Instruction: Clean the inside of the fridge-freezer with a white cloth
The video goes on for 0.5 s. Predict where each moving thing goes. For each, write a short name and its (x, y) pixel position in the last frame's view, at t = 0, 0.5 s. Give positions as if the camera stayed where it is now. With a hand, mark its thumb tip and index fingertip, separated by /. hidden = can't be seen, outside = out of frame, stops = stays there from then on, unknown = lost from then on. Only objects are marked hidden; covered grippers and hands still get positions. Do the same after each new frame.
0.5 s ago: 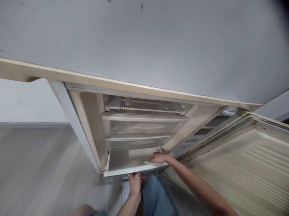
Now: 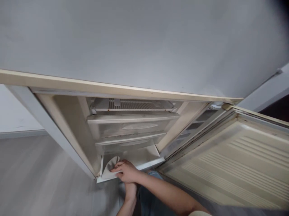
white cloth: (111, 167) (158, 153)
right hand: (115, 176)/(110, 172) (162, 163)/(156, 158)

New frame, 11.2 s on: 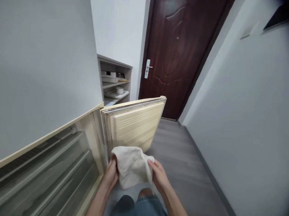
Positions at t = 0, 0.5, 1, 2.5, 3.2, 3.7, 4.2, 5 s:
white cloth: (132, 166) (147, 162) (160, 145) (150, 133) (116, 111) (151, 106) (175, 104) (124, 121)
cream freezer door: (134, 127) (134, 127) (134, 127) (134, 127) (134, 127) (141, 138) (141, 140) (145, 138)
left hand: (118, 155)/(123, 153) (130, 160)/(133, 160) (137, 142)/(140, 144) (135, 169)/(137, 171) (115, 153)/(116, 159) (127, 104)/(124, 106) (131, 105)/(125, 111) (131, 106)/(124, 112)
right hand: (148, 159)/(143, 160) (162, 142)/(160, 143) (178, 138)/(178, 139) (163, 119)/(156, 121) (112, 108)/(115, 107) (151, 102)/(150, 104) (179, 101)/(175, 99) (114, 131)/(111, 120)

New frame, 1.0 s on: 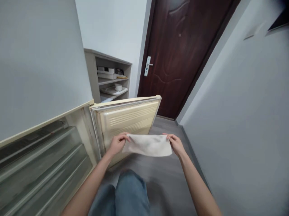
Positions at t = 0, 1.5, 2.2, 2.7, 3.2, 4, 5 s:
white cloth: (148, 145) (137, 133) (107, 110) (143, 106) (168, 105) (114, 119) (165, 118)
cream freezer door: (126, 126) (126, 126) (126, 126) (131, 137) (132, 139) (135, 138) (132, 137)
left hand: (126, 141)/(129, 143) (115, 167)/(116, 169) (96, 152)/(97, 156) (118, 103)/(116, 105) (122, 105)/(117, 110) (121, 106)/(116, 111) (121, 105)/(114, 111)
right hand: (168, 139)/(168, 140) (151, 121)/(145, 122) (102, 107)/(106, 106) (144, 102)/(144, 104) (172, 103)/(169, 101) (103, 129)/(101, 118) (160, 117)/(167, 113)

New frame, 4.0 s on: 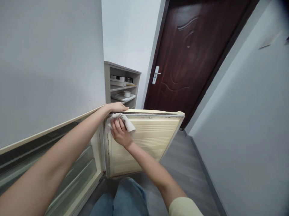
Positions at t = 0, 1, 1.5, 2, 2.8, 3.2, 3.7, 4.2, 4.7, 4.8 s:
white cloth: (123, 122) (173, 124) (121, 124) (117, 159) (178, 127) (168, 142) (119, 134) (164, 132) (169, 142) (164, 146)
cream freezer door: (142, 142) (137, 139) (138, 137) (137, 138) (135, 140) (133, 139) (135, 136) stops
right hand: (113, 130)/(112, 120) (168, 123)/(175, 119) (111, 132)/(112, 122) (116, 160)/(116, 159) (176, 127)/(184, 123) (166, 140)/(174, 139) (109, 140)/(111, 130) (157, 134)/(165, 128) (167, 141)/(175, 139) (163, 145)/(170, 144)

